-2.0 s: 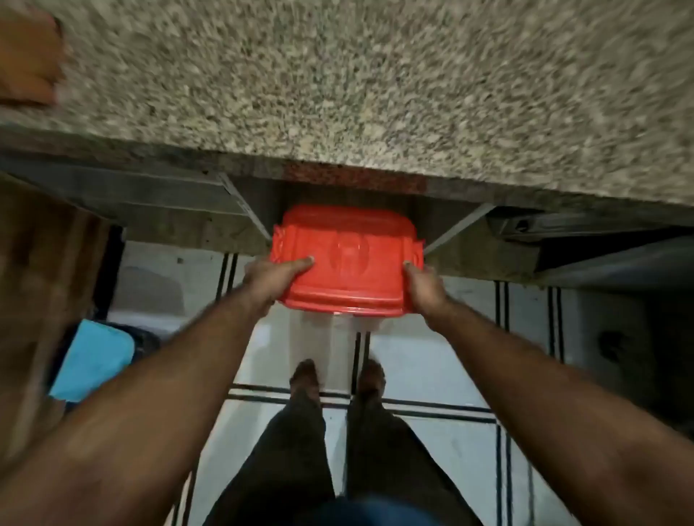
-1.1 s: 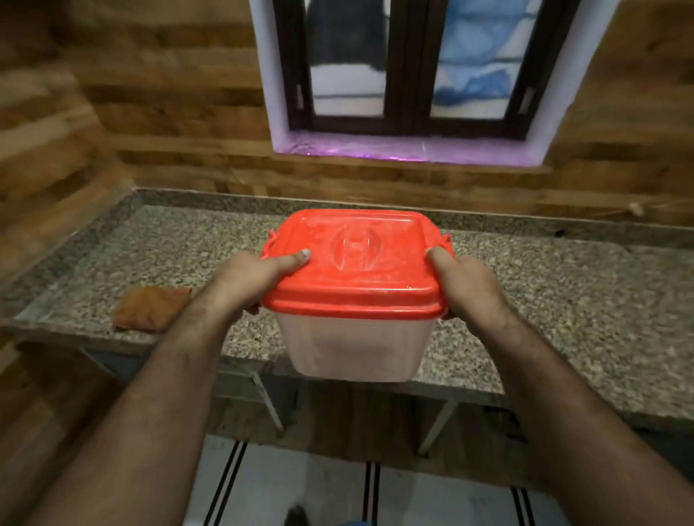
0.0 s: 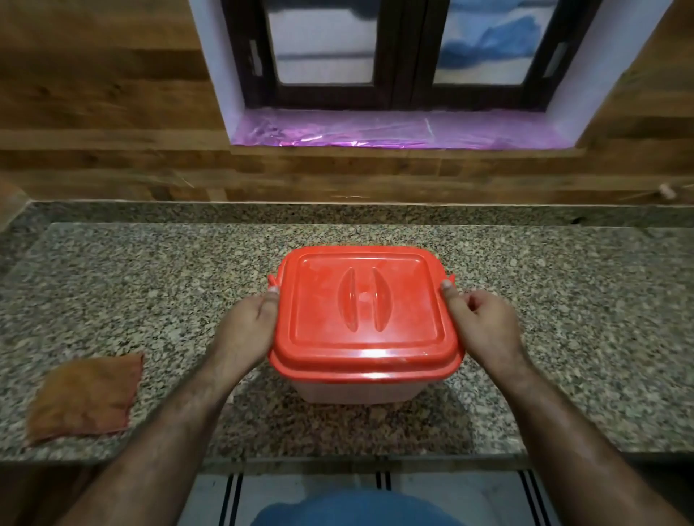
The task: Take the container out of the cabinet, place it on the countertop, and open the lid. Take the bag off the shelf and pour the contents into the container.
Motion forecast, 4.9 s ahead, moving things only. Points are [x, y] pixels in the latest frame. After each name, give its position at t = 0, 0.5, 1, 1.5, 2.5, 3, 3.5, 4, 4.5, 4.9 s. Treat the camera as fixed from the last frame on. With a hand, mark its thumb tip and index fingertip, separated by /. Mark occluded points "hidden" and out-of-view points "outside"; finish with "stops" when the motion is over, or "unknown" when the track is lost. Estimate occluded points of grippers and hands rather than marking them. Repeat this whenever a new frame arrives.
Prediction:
clear plastic container: [362, 385] [373, 386] [379, 390] [379, 390] [375, 316] [374, 317] [369, 337] stops
red container lid: [364, 309] [371, 311] [378, 310] [389, 299] [512, 291] [508, 304] [393, 337] stops
left hand: [274, 285]/[277, 321] [270, 305]/[284, 331] [340, 321]/[272, 278] [347, 312]/[279, 272] [480, 373]/[433, 372] [480, 373]/[424, 372] [364, 291]/[336, 306] outside unknown
right hand: [446, 282]/[456, 317] [449, 317]/[442, 340] [428, 310]/[455, 300] [441, 298]/[464, 270] [488, 322]/[478, 305] [469, 342]/[467, 332] [341, 207]/[347, 201] outside unknown

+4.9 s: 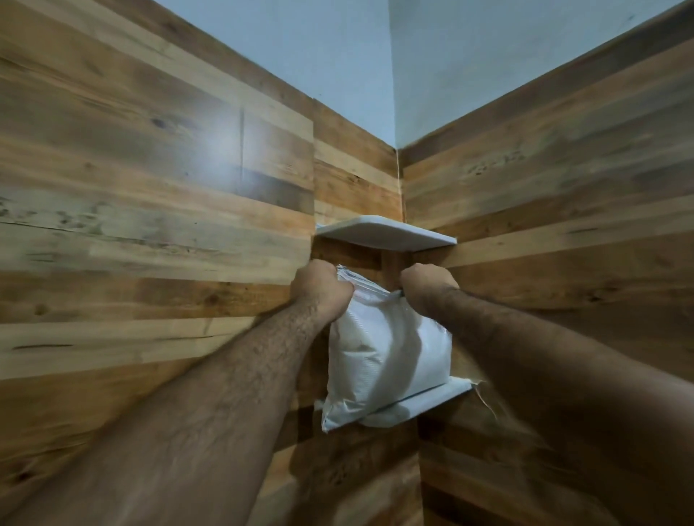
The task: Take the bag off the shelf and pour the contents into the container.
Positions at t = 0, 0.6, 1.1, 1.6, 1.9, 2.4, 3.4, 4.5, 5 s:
white zippered flour bag: [384, 349] [477, 368] hidden hidden hidden hidden hidden hidden hidden
left hand: [353, 282]/[343, 291] [433, 253]/[418, 288] unknown
right hand: [416, 287]/[411, 293] [497, 282]/[490, 285] outside unknown

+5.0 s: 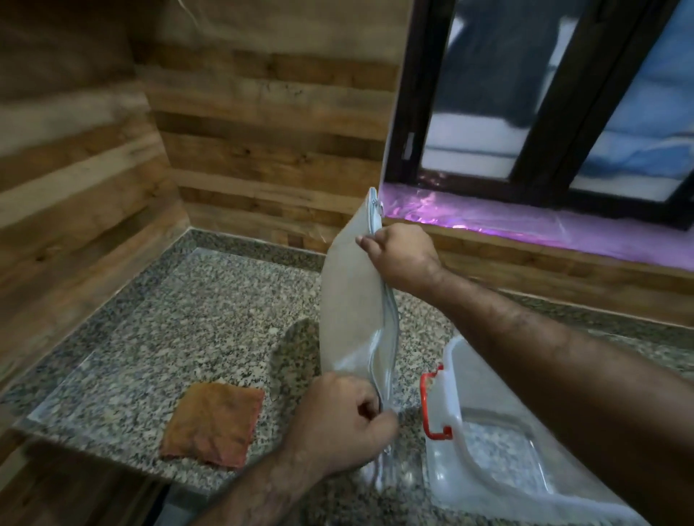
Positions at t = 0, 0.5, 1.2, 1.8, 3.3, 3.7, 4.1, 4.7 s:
white zippered flour bag: [358, 314] [452, 231] [505, 271] [481, 275] [534, 317] [544, 329] [558, 334] [584, 351]
left hand: [382, 409]/[357, 420] [351, 172]/[369, 219] [361, 161]/[376, 197] [392, 119]/[387, 145] [541, 147]/[504, 180] [583, 153]/[535, 173] [618, 164]/[565, 176] [633, 184]/[592, 192]
right hand: [358, 236]/[378, 257] [458, 72]/[486, 118] [590, 116]/[573, 162] [588, 204]/[576, 236] [607, 313]/[600, 333] [596, 330]/[615, 368] [601, 358]/[626, 378] [618, 280]/[617, 258]

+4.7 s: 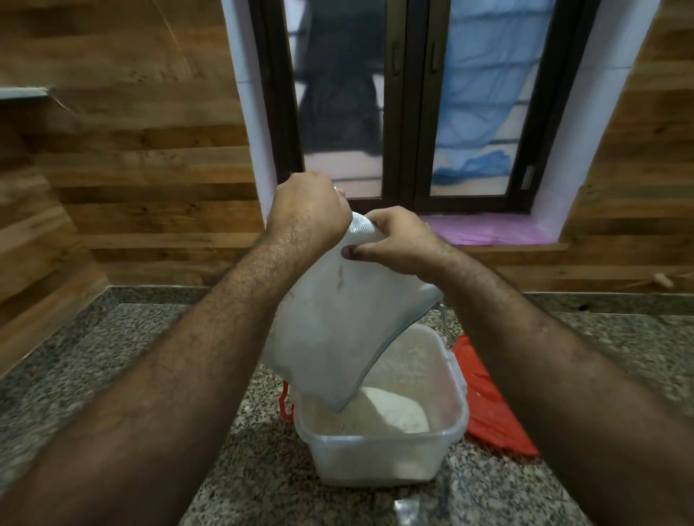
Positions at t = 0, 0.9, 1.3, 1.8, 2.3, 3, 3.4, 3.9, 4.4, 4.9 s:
white zippered flour bag: [342, 309] [347, 307] [350, 314] [363, 312] [371, 324] [369, 328] [362, 321] [365, 331] [373, 334] [370, 325]
left hand: [334, 185]/[322, 194] [243, 320]/[245, 341] [233, 330]/[238, 334] [239, 313]/[242, 318] [250, 306]/[252, 311] [266, 279]/[258, 296] [253, 278]/[247, 290] [291, 281]/[265, 245] [326, 332]/[282, 279] [313, 320]/[257, 257]
right hand: [345, 252]/[351, 237] [373, 253]/[377, 258] [381, 256]/[388, 253] [400, 245]/[405, 249] [418, 273]/[420, 251] [426, 286]/[425, 267] [413, 275]/[416, 257] [419, 304]/[437, 277] [412, 297]/[426, 274] [419, 279]/[427, 268]

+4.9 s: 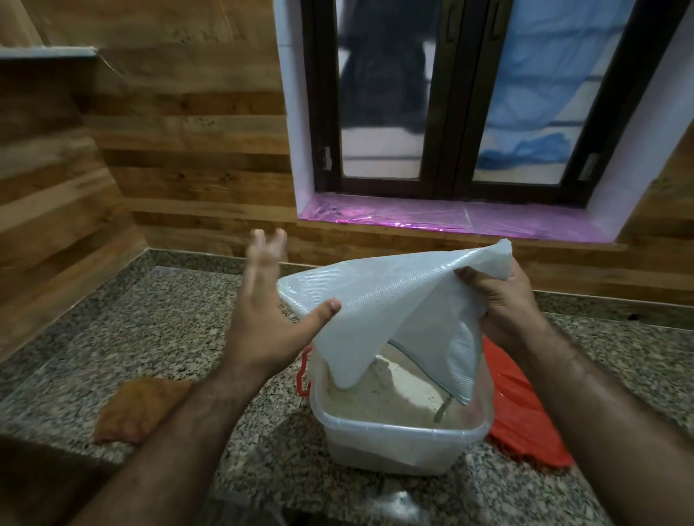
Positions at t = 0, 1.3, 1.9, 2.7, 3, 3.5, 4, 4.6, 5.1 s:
white zippered flour bag: [396, 312] [367, 324] [361, 327] [389, 317] [382, 306] [333, 263] [292, 279] [204, 338] [233, 403]
left hand: [338, 301]/[285, 231] [283, 276]/[279, 267] [285, 274]/[282, 265] [368, 283]/[345, 229] [378, 264]/[365, 261] [295, 237]/[296, 245] [245, 266]/[252, 268] [175, 319]/[181, 311] [211, 367]/[204, 367]
right hand: [455, 269]/[464, 258] [430, 290]/[437, 226] [371, 322]/[381, 258] [415, 260]/[418, 249] [397, 240]/[394, 230] [365, 255]/[416, 191] [326, 268]/[342, 269] [255, 322]/[267, 310] [271, 410]/[295, 408]

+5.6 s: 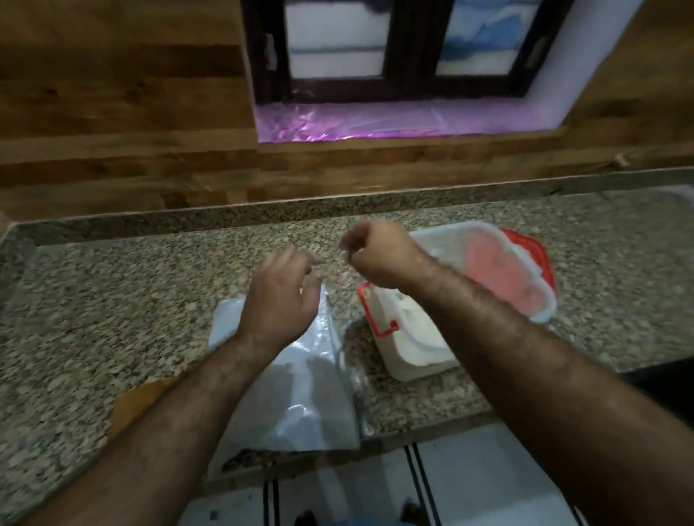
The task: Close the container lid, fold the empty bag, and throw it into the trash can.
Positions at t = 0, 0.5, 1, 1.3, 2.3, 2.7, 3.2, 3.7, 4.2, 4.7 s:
clear plastic container: [461, 291] [454, 290] [461, 296] [470, 296] [509, 342] [509, 342] [509, 347] [511, 349] [498, 339] [443, 250]
red container lid: [510, 269] [510, 269] [514, 273] [511, 213] [432, 264] [430, 280] [437, 279] [437, 281] [432, 277] [405, 203]
left hand: [315, 277]/[314, 268] [557, 319]/[510, 315] [537, 328]/[504, 327] [555, 326]/[509, 317] [420, 257]/[391, 275] [411, 266]/[380, 269] [427, 268]/[402, 293] [413, 267]/[389, 294] [420, 268]/[372, 275] [383, 187]/[355, 198]
right hand: [359, 257]/[344, 251] [545, 264]/[535, 269] [518, 317]/[510, 311] [545, 236]/[539, 232] [507, 227]/[508, 228] [506, 247]/[505, 248] [511, 256]/[494, 272] [509, 254]/[526, 264] [506, 244]/[511, 245] [465, 178]/[470, 186]

